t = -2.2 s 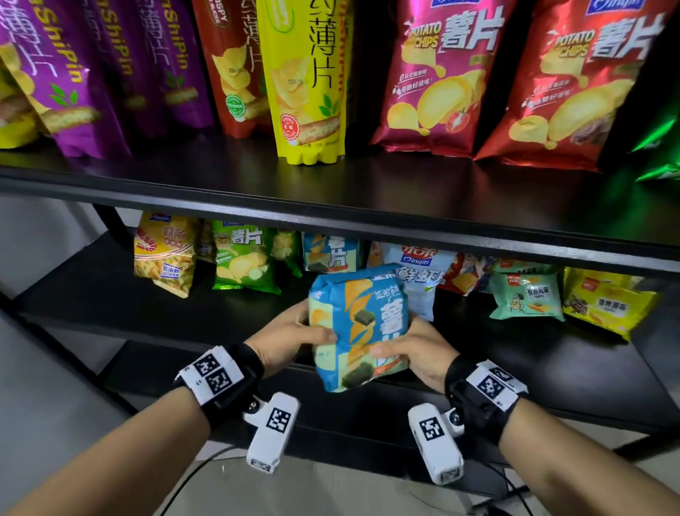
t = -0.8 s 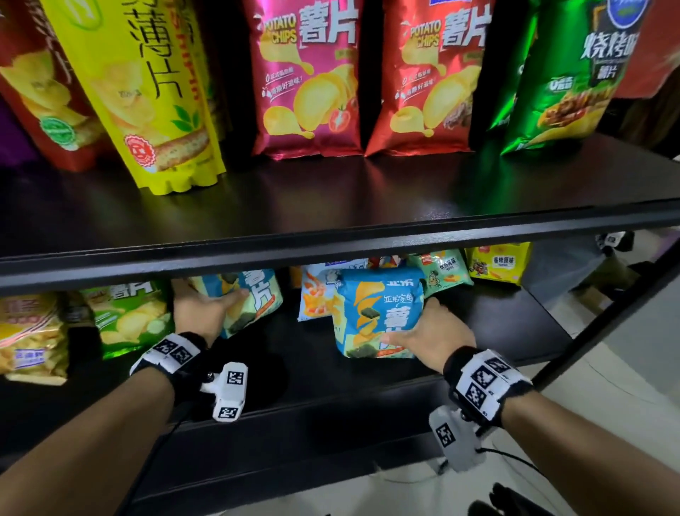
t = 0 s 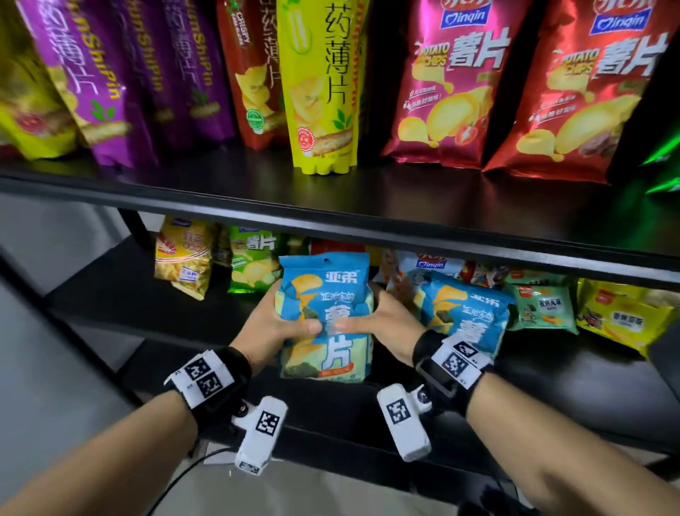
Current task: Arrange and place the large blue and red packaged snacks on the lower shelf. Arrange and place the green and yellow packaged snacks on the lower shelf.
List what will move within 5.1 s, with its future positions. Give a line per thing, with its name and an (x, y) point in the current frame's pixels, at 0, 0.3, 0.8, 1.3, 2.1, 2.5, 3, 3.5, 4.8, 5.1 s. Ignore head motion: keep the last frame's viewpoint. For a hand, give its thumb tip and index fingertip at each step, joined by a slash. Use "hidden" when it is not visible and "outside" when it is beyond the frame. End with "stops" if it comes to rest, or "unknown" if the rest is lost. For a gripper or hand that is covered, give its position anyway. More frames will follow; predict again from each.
blue potato chip bag: (464, 315) (464, 315) (464, 315) (464, 315) (464, 315) (464, 315) (464, 315) (442, 310) (348, 284) (346, 277)
blue potato chip bag: (325, 316) (328, 328) (337, 316) (338, 307) (293, 323) (326, 317) (337, 307) (309, 284) hidden hidden
left hand: (327, 329)/(315, 286) (314, 286)/(321, 288) (326, 310)/(312, 292) (306, 293)/(295, 278) (275, 319)/(300, 318) (321, 303)/(316, 284) (290, 275)/(325, 298) (311, 291)/(300, 274) (261, 273)/(255, 248) (251, 266)/(221, 241)
right hand: (332, 331)/(333, 295) (333, 337)/(332, 299) (344, 302)/(337, 307) (344, 303)/(337, 301) (346, 334)/(332, 291) (310, 329)/(322, 294) (355, 301)/(338, 309) (414, 304)/(446, 277) (350, 305)/(378, 278) (358, 284)/(391, 276)

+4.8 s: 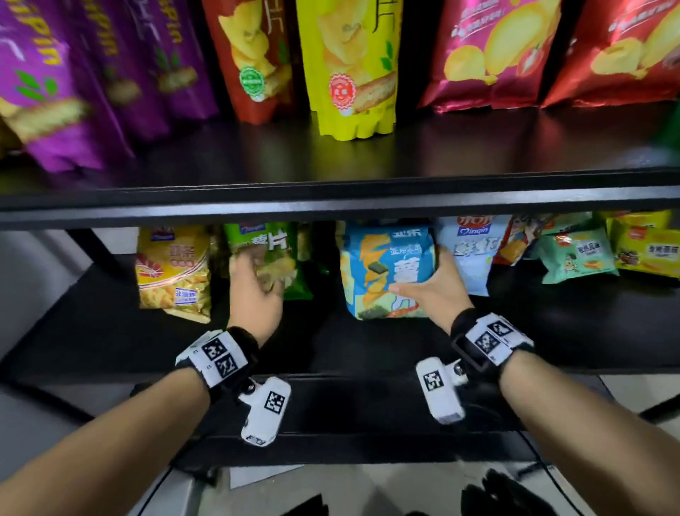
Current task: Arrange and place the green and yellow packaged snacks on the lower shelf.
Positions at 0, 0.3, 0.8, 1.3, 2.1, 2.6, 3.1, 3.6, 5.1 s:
green potato chip bag: (268, 259) (259, 262) (268, 267) (266, 311) (255, 362) (258, 337) (231, 332) (226, 357) (271, 308)
left hand: (278, 278)/(264, 250) (262, 272)/(217, 250) (291, 264)/(241, 238) (302, 332)/(267, 275) (282, 347)/(265, 300) (217, 309)/(248, 309) (252, 347)/(238, 295) (234, 296)/(237, 277) (236, 312)/(251, 297)
right hand: (389, 293)/(412, 257) (390, 268)/(422, 252) (383, 275)/(388, 254) (286, 280)/(291, 268) (305, 246)/(314, 290) (278, 302)/(283, 291) (323, 249)/(293, 270) (267, 309)/(253, 307) (272, 328)/(273, 300)

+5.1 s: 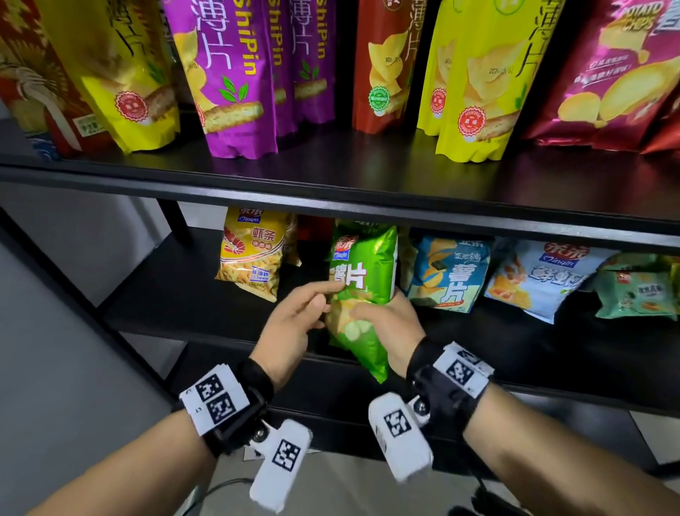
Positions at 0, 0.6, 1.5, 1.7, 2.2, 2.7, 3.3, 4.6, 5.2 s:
green potato chip bag: (362, 296) (296, 269) (336, 256) (336, 251) (342, 235) stops
green potato chip bag: hidden (356, 252) (389, 292) (387, 293) (346, 290) (340, 308) (357, 304) (344, 324) (324, 295)
left hand: (324, 294)/(337, 283) (303, 284)/(284, 260) (320, 245)/(324, 251) (323, 246)/(319, 244) (352, 288)/(338, 258) (327, 258)/(339, 267) (360, 318)/(358, 300) (358, 327)/(320, 303) (357, 329)/(311, 278)
right hand: (349, 314)/(351, 289) (350, 245)/(360, 242) (373, 329)/(396, 297) (375, 333)/(397, 299) (354, 282)/(364, 265) (345, 293)/(356, 273) (362, 276)/(398, 257) (351, 349)/(343, 344) (325, 353)/(337, 276)

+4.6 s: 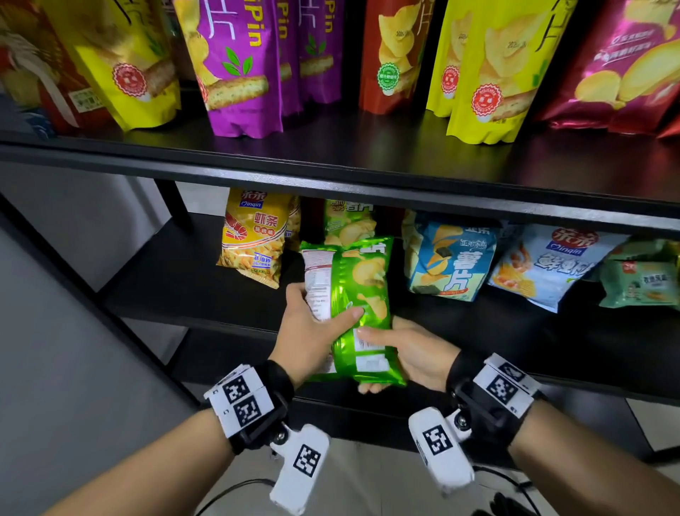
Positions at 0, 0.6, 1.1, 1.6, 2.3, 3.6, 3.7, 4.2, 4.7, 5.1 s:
green potato chip bag: (351, 310) (333, 284) (327, 275) (343, 254) (343, 240) stops
yellow shrimp stick bag: (256, 235) (256, 235) (256, 235) (256, 235) (256, 242) (285, 297) (276, 306) (279, 295) (258, 284) (254, 280)
left hand: (362, 314)/(324, 290) (362, 315)/(315, 264) (324, 286)/(322, 262) (307, 258)/(301, 230) (267, 244)/(234, 222) (299, 331)/(279, 284) (295, 329)/(279, 288) (221, 287)/(266, 294) (252, 283)/(289, 283) (282, 311)/(232, 272)
right hand: (356, 335)/(347, 330) (329, 339)/(341, 262) (341, 299)/(338, 277) (341, 250)/(362, 236) (359, 256)/(344, 248) (304, 220)/(304, 261) (308, 221)/(290, 258) (297, 268)/(289, 284) (279, 297)/(273, 327) (296, 271)/(285, 262)

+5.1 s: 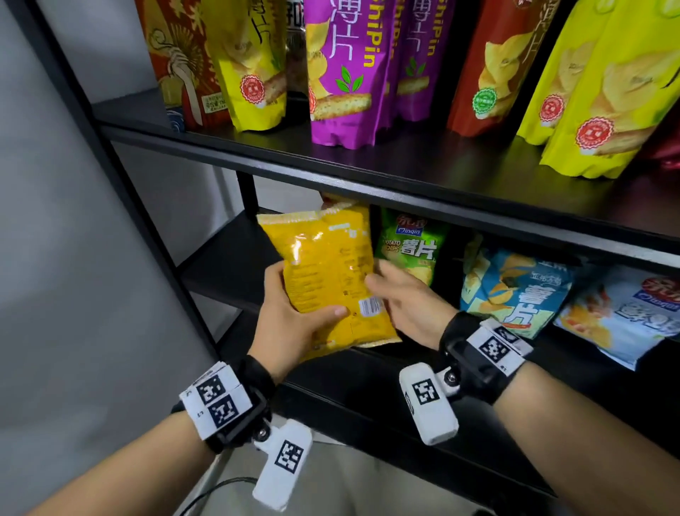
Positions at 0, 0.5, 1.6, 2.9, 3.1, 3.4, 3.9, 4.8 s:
yellow shrimp stick bag: (327, 279) (363, 277) (234, 215) (290, 210) (269, 201) (211, 179) stops
yellow shrimp stick bag: (336, 200) (336, 200) (325, 228) (330, 253) (309, 250) (272, 261) (271, 271) (295, 255)
left hand: (344, 312)/(302, 268) (339, 315)/(296, 273) (247, 220)/(236, 203) (295, 215)/(300, 220) (299, 241)/(301, 222) (286, 245)/(288, 235) (269, 280)/(272, 256) (274, 298)/(274, 230)
right hand: (364, 276)/(350, 266) (349, 299)/(354, 278) (328, 223)/(342, 226) (330, 278)/(348, 253) (311, 281)/(330, 255) (287, 248)/(293, 243) (303, 226)/(292, 253) (293, 254)/(314, 247)

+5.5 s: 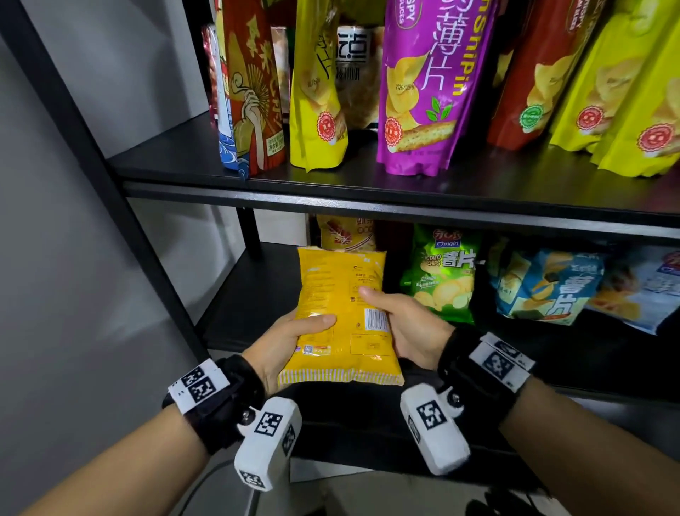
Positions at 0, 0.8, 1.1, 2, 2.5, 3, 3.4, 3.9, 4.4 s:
yellow shrimp stick bag: (341, 316) (332, 295) (314, 295) (356, 269) (359, 272) (359, 272) (359, 272) (359, 272) hidden
red illustrated snack bag: (250, 83) (250, 83) (250, 83) (250, 83) (250, 83) (250, 83) (250, 83) (225, 39) (47, 273)
yellow yam chip pouch: (317, 83) (317, 83) (317, 83) (317, 83) (317, 83) (317, 83) (317, 83) (314, 36) (233, 339)
left hand: (336, 321)/(343, 307) (339, 319)/(329, 284) (325, 301)/(318, 286) (333, 275)/(329, 245) (302, 260)/(315, 246) outside outside outside unknown
right hand: (357, 290)/(346, 299) (337, 329)/(341, 277) (353, 323)/(333, 306) (365, 274)/(379, 249) (379, 270)/(384, 270) (406, 25)/outside (306, 3)/outside (318, 20)/outside (182, 284)/(139, 256)

